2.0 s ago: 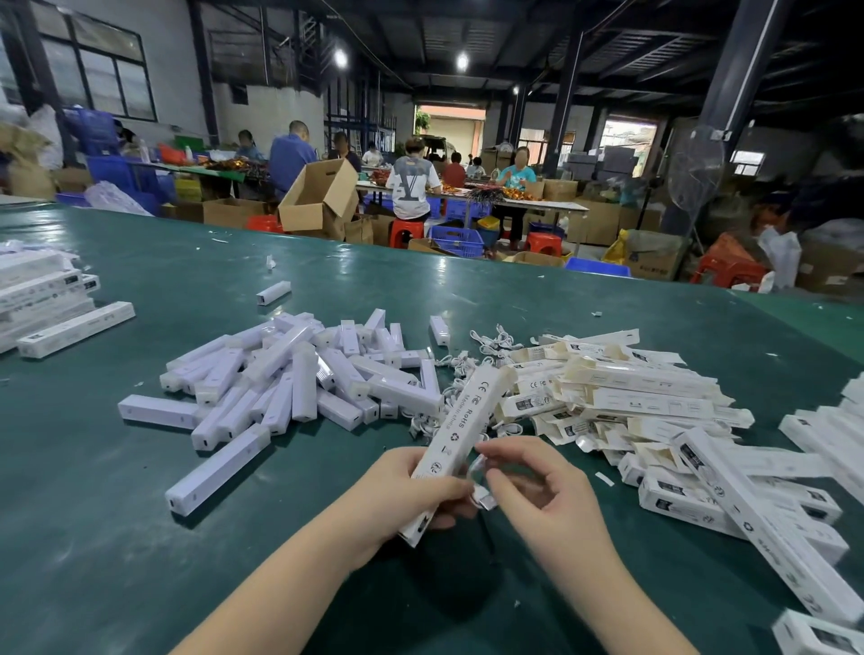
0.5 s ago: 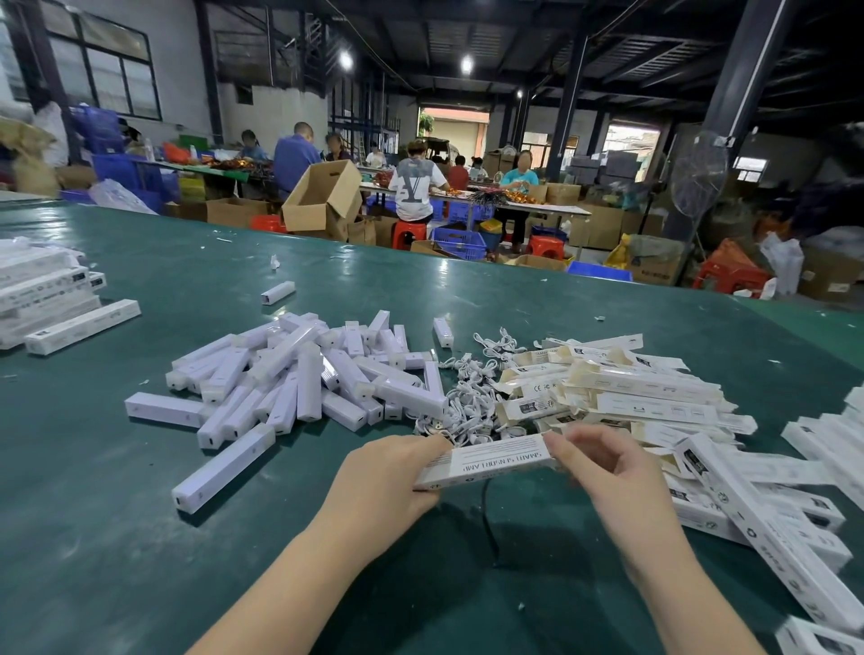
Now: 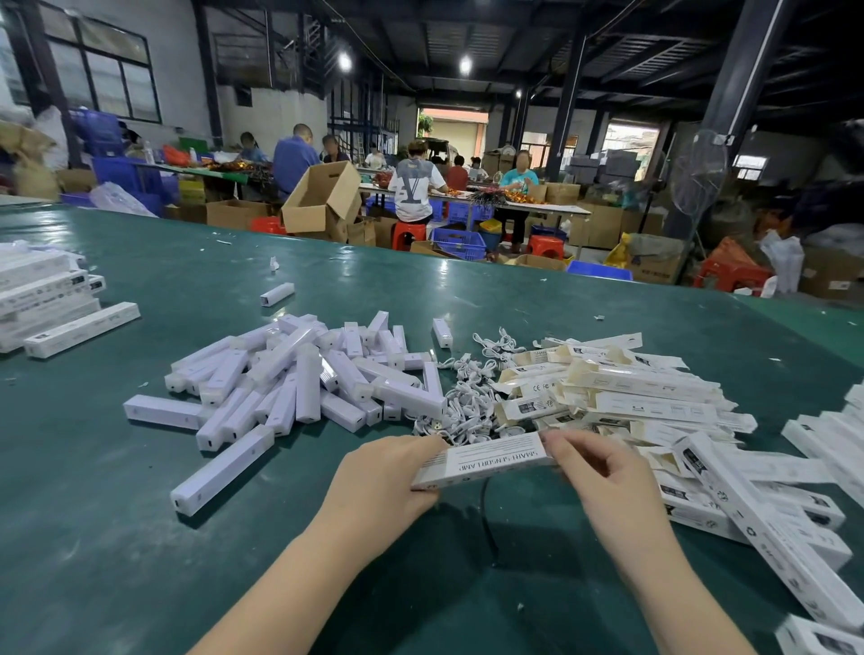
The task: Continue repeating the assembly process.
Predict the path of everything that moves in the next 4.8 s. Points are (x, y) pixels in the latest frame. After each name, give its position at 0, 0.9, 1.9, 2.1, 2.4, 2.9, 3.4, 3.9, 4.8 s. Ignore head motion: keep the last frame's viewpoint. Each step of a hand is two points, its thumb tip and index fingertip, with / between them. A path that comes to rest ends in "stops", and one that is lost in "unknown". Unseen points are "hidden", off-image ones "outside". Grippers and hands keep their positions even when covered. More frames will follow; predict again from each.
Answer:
white printed lamp box: (483, 459) (466, 447) (472, 443) (484, 455) (484, 457) (479, 450) (506, 455) (595, 436) (764, 499)
left hand: (434, 482)/(435, 459) (431, 470)/(434, 445) (427, 470)/(418, 461) (434, 475)/(427, 463) (432, 477)/(429, 463) (436, 481)/(429, 470) (463, 490)/(460, 462) (485, 489)/(488, 473) (463, 490)/(479, 499)
right hand: (544, 435)/(537, 437) (523, 453)/(512, 419) (537, 431)/(538, 387) (545, 440)/(531, 423) (546, 439)/(535, 419) (525, 446)/(517, 398) (515, 452)/(523, 400) (634, 412)/(616, 418) (662, 415)/(656, 402)

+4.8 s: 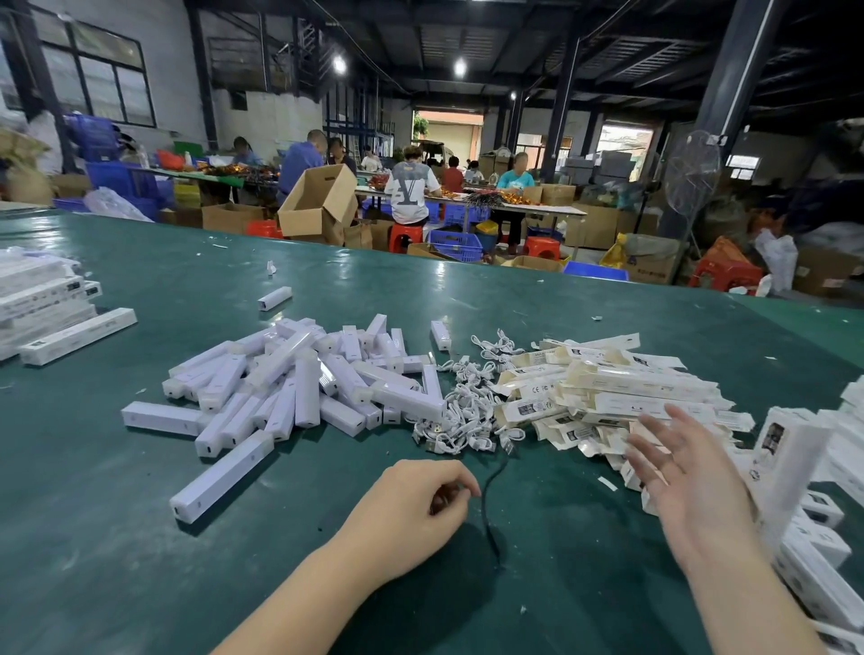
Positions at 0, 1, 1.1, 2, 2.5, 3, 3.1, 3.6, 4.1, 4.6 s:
white printed lamp box: hidden (494, 490) (472, 484) (422, 419) (416, 437) (418, 428) (414, 427) (427, 433) (430, 433) (450, 426)
left hand: (464, 494)/(480, 502) (473, 469)/(490, 498) (482, 494)/(481, 509) (458, 422)/(481, 437) (429, 423)/(443, 433) (437, 429)/(450, 427) (433, 427)/(448, 428) (446, 436)/(459, 435) (447, 433)/(465, 435) (462, 454)/(489, 455)
right hand: (662, 416)/(655, 403) (422, 551)/(418, 556) (422, 555)/(421, 573) (450, 517)/(451, 464) (476, 484)/(482, 430) (475, 476)/(474, 481) (476, 477)/(468, 481) (489, 479)/(484, 445) (470, 484)/(473, 432) (445, 535)/(462, 446)

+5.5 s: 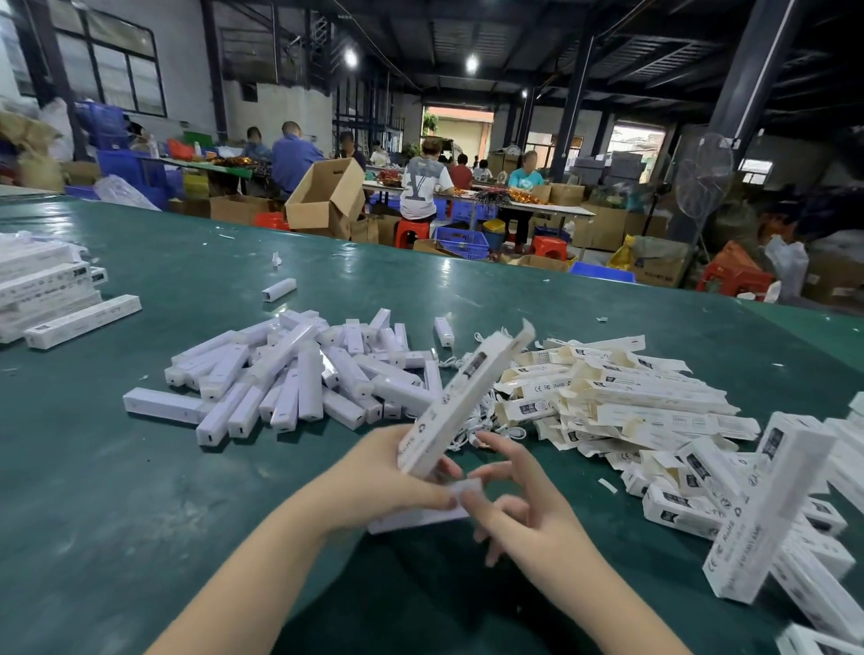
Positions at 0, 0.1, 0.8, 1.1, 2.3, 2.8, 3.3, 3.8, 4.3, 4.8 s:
white printed lamp box: (459, 402) (469, 408) (451, 429) (448, 430) (418, 390) (382, 390) (410, 445) (405, 448) (406, 445) (450, 439)
white LED light bar: (425, 509) (442, 526) (566, 406) (572, 404) hidden hidden hidden hidden hidden hidden
coiled white cable: hidden hidden hidden hidden hidden (447, 445) (456, 459) (452, 471) (466, 465) (522, 414)
left hand: (455, 502)/(453, 470) (471, 513)/(474, 488) (418, 450)/(407, 448) (416, 452)/(396, 463) (422, 432)/(416, 442) (400, 419)/(403, 416) (444, 448)/(451, 451) (453, 463)/(454, 456) (462, 472)/(447, 472) (407, 459)/(402, 455)
right hand: (460, 494)/(467, 443) (461, 498)/(455, 458) (580, 432)/(582, 409) (591, 436)/(588, 412) (514, 470)/(527, 407) (455, 477)/(432, 435) (475, 488)/(456, 473) (458, 481)/(445, 445) (447, 485)/(453, 445) (534, 414)/(533, 389)

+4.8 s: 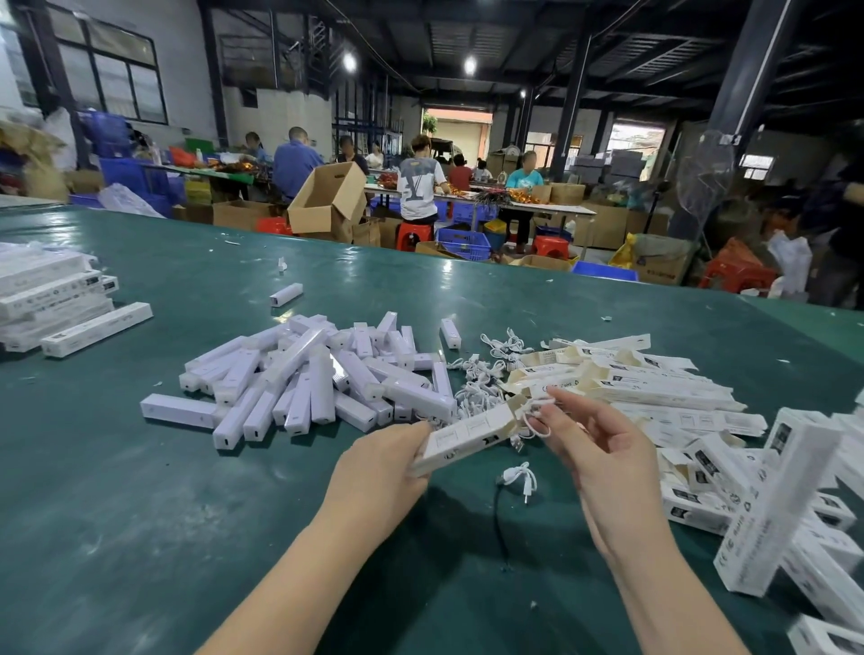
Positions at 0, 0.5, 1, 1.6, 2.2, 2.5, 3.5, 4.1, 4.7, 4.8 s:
white printed lamp box: (462, 439) (466, 453) (465, 450) (463, 442) (451, 436) (458, 446) (459, 446) (473, 452) stops
coiled white cable: (535, 413) (522, 448) hidden hidden hidden hidden hidden hidden hidden hidden
left hand: (420, 460)/(416, 456) (427, 474)/(418, 467) (440, 476)/(424, 480) (438, 467)/(432, 466) (410, 460)/(406, 465) (420, 465)/(413, 466) (420, 463)/(415, 459) (458, 485)/(463, 484) (469, 487)/(470, 485) (469, 486)/(473, 483)
right hand: (547, 413)/(545, 389) (518, 437)/(523, 419) (513, 453)/(510, 417) (504, 448)/(491, 426) (493, 462)/(487, 402) (509, 447)/(499, 433) (507, 427)/(500, 422) (512, 431)/(498, 405) (530, 418)/(508, 396) (527, 420)/(507, 395)

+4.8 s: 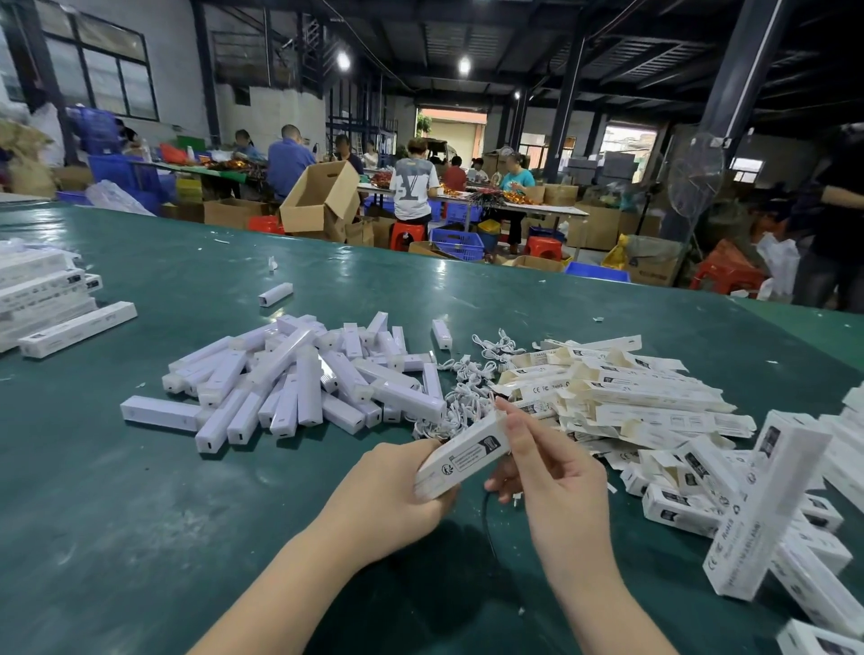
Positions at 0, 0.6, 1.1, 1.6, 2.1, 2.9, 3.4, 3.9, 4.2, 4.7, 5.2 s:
white printed lamp box: (765, 511) (765, 511) (765, 511) (765, 511) (765, 511) (765, 511) (635, 495) (689, 513) stops
white printed lamp box: (463, 455) (468, 445) (489, 437) (620, 418) (547, 486) (589, 471) (617, 517) (700, 561) stops
white printed lamp box: (788, 554) (788, 554) (788, 554) (788, 554) (788, 554) (788, 554) (788, 554) (831, 534) (778, 494) (695, 522) (691, 539)
white printed lamp box: (823, 642) (823, 642) (823, 642) (823, 642) (823, 642) (823, 642) (823, 642) (823, 642) (823, 642) (823, 642) outside
left hand: (456, 490)/(460, 487) (445, 482)/(450, 478) (465, 473)/(465, 449) (483, 477)/(481, 441) (458, 483)/(473, 493) (458, 488)/(473, 501) (460, 491)/(472, 503) (462, 493)/(474, 506) (461, 498)/(471, 512) (461, 501)/(471, 519) (462, 507)/(473, 523)
right hand: (514, 424)/(493, 397) (468, 442)/(476, 389) (507, 418)/(530, 374) (611, 393)/(717, 372) (536, 453)/(521, 426) (580, 502)/(554, 474) (604, 516)/(618, 466) (716, 526)/(667, 465) (796, 517)/(771, 474) (736, 551)/(683, 474) outside

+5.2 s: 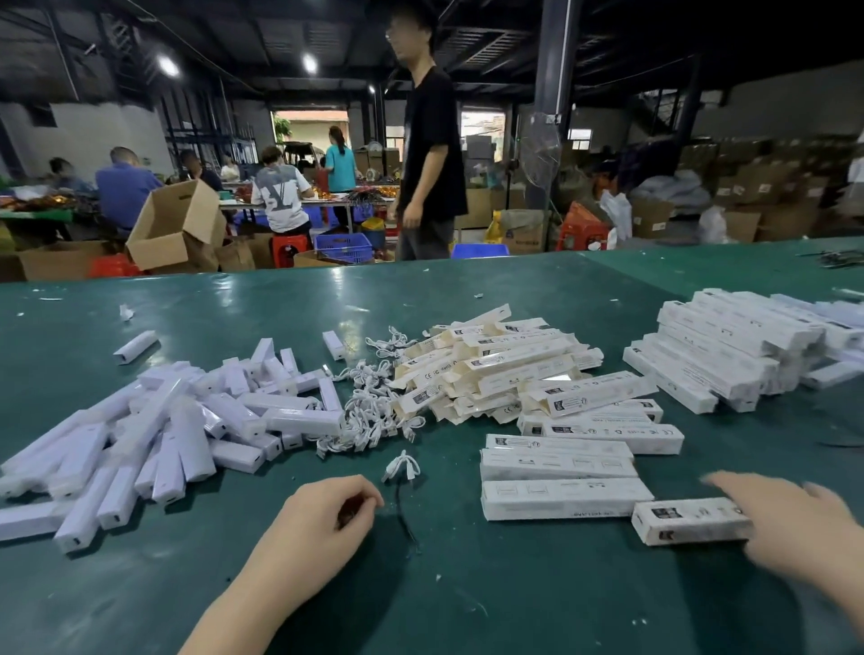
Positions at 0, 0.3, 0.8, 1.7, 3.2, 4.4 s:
white printed lamp box: (558, 446) (558, 446) (558, 446) (558, 446) (558, 446) (577, 456)
white printed lamp box: (564, 498) (564, 498) (564, 498) (564, 498) (564, 498) (596, 492)
white printed lamp box: (558, 466) (558, 466) (558, 466) (558, 466) (558, 466) (585, 473)
white printed lamp box: (715, 520) (619, 527) (575, 518) (575, 518) (575, 518) (599, 530)
white printed lamp box: (591, 393) (591, 393) (591, 393) (561, 377) (495, 337) (506, 325)
white printed lamp box: (607, 435) (607, 435) (607, 435) (607, 435) (607, 435) (572, 424)
white printed lamp box: (594, 416) (594, 416) (594, 416) (594, 416) (594, 416) (556, 412)
left hand: (371, 506)/(383, 516) (371, 507)/(383, 517) (376, 504)/(385, 520) (379, 503)/(387, 517) (381, 505)/(391, 517) (523, 436)/(487, 402)
right hand: (743, 526)/(678, 470) (654, 537)/(625, 519) (552, 434)/(561, 419) (567, 395)/(547, 373) (530, 341)/(509, 288) (582, 409)/(576, 398)

